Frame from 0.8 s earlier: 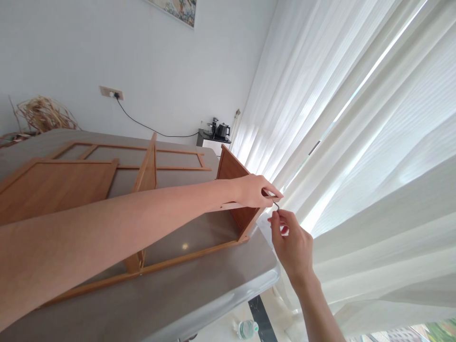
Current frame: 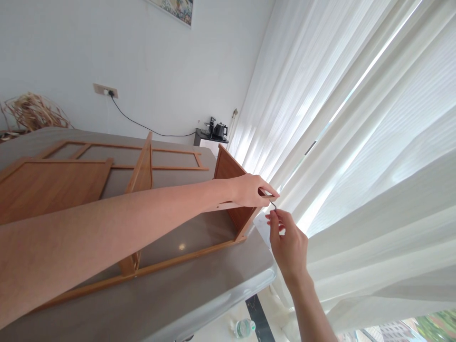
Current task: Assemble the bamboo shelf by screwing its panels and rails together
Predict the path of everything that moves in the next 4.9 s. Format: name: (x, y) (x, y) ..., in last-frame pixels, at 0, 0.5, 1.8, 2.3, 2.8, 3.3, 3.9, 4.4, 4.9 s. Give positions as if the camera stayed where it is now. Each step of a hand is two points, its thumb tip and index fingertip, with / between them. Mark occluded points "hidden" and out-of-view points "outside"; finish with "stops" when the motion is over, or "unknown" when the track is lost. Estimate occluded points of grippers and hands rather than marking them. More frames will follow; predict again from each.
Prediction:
right hand: (273, 217)/(272, 217) (280, 217)/(275, 213) (276, 217)/(273, 213) (282, 217)/(277, 214) (280, 216)/(275, 213) (275, 218)/(274, 217) (280, 216)/(276, 213) (290, 218)/(279, 208) (273, 217)/(272, 218)

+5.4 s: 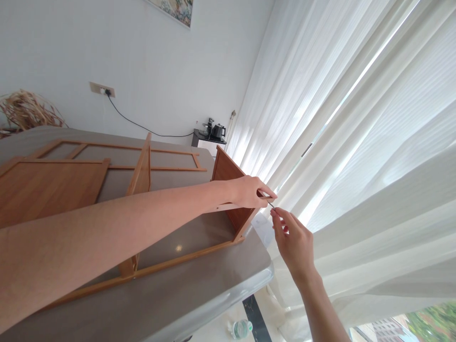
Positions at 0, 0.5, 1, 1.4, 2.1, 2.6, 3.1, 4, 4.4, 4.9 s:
right hand: (275, 217)/(273, 213) (282, 217)/(275, 211) (287, 216)/(277, 207) (274, 216)/(270, 213) (272, 219)/(272, 215) (276, 217)/(273, 213) (282, 217)/(274, 212) (277, 216)/(272, 212) stops

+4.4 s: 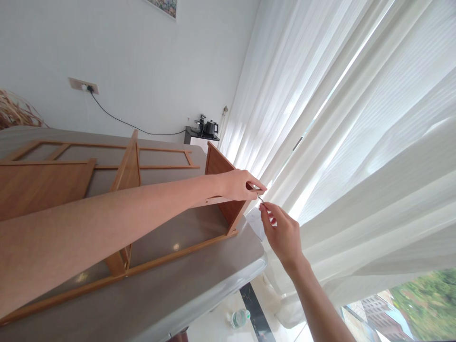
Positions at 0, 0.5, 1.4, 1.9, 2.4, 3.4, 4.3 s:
right hand: (263, 209)/(261, 208) (266, 208)/(263, 205) (276, 208)/(266, 198) (277, 207)/(265, 197) (261, 207)/(258, 207) (272, 208)/(264, 201) (265, 206)/(262, 202)

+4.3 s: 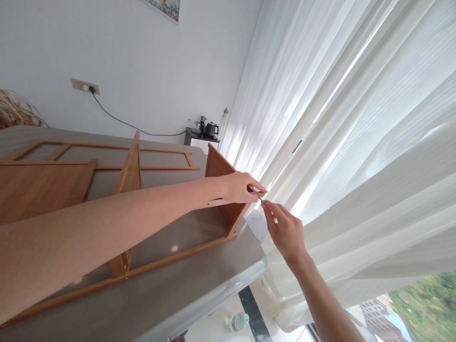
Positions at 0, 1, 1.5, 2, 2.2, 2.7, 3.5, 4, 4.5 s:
right hand: (266, 209)/(263, 205) (277, 212)/(265, 204) (280, 207)/(266, 200) (265, 210)/(262, 208) (266, 211)/(264, 209) (277, 211)/(266, 201) (269, 208)/(264, 204) (267, 211)/(264, 206) (275, 211)/(265, 203)

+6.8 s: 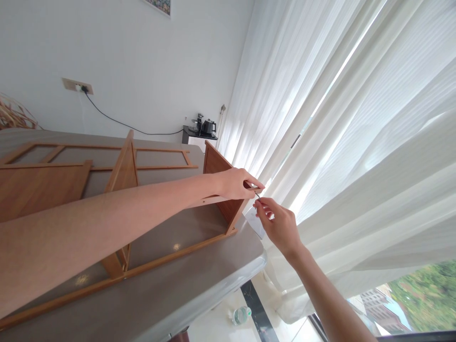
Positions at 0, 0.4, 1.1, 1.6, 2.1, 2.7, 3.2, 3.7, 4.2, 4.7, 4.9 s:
right hand: (258, 205)/(256, 205) (261, 206)/(259, 205) (270, 206)/(262, 202) (279, 202)/(265, 199) (258, 204)/(256, 209) (261, 206)/(258, 206) (272, 205)/(263, 201) (270, 207)/(262, 204) (269, 206)/(263, 205) (274, 206)/(262, 202) (276, 205)/(263, 198)

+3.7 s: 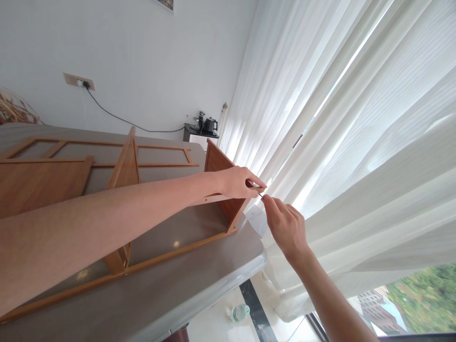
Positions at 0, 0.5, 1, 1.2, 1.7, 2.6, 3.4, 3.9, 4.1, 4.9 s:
right hand: (272, 207)/(263, 204) (270, 206)/(264, 205) (275, 207)/(263, 202) (278, 206)/(264, 198) (259, 204)/(258, 207) (264, 205)/(260, 205) (260, 205)/(257, 207) (258, 206)/(259, 208) (260, 206)/(260, 206) (263, 205)/(261, 205)

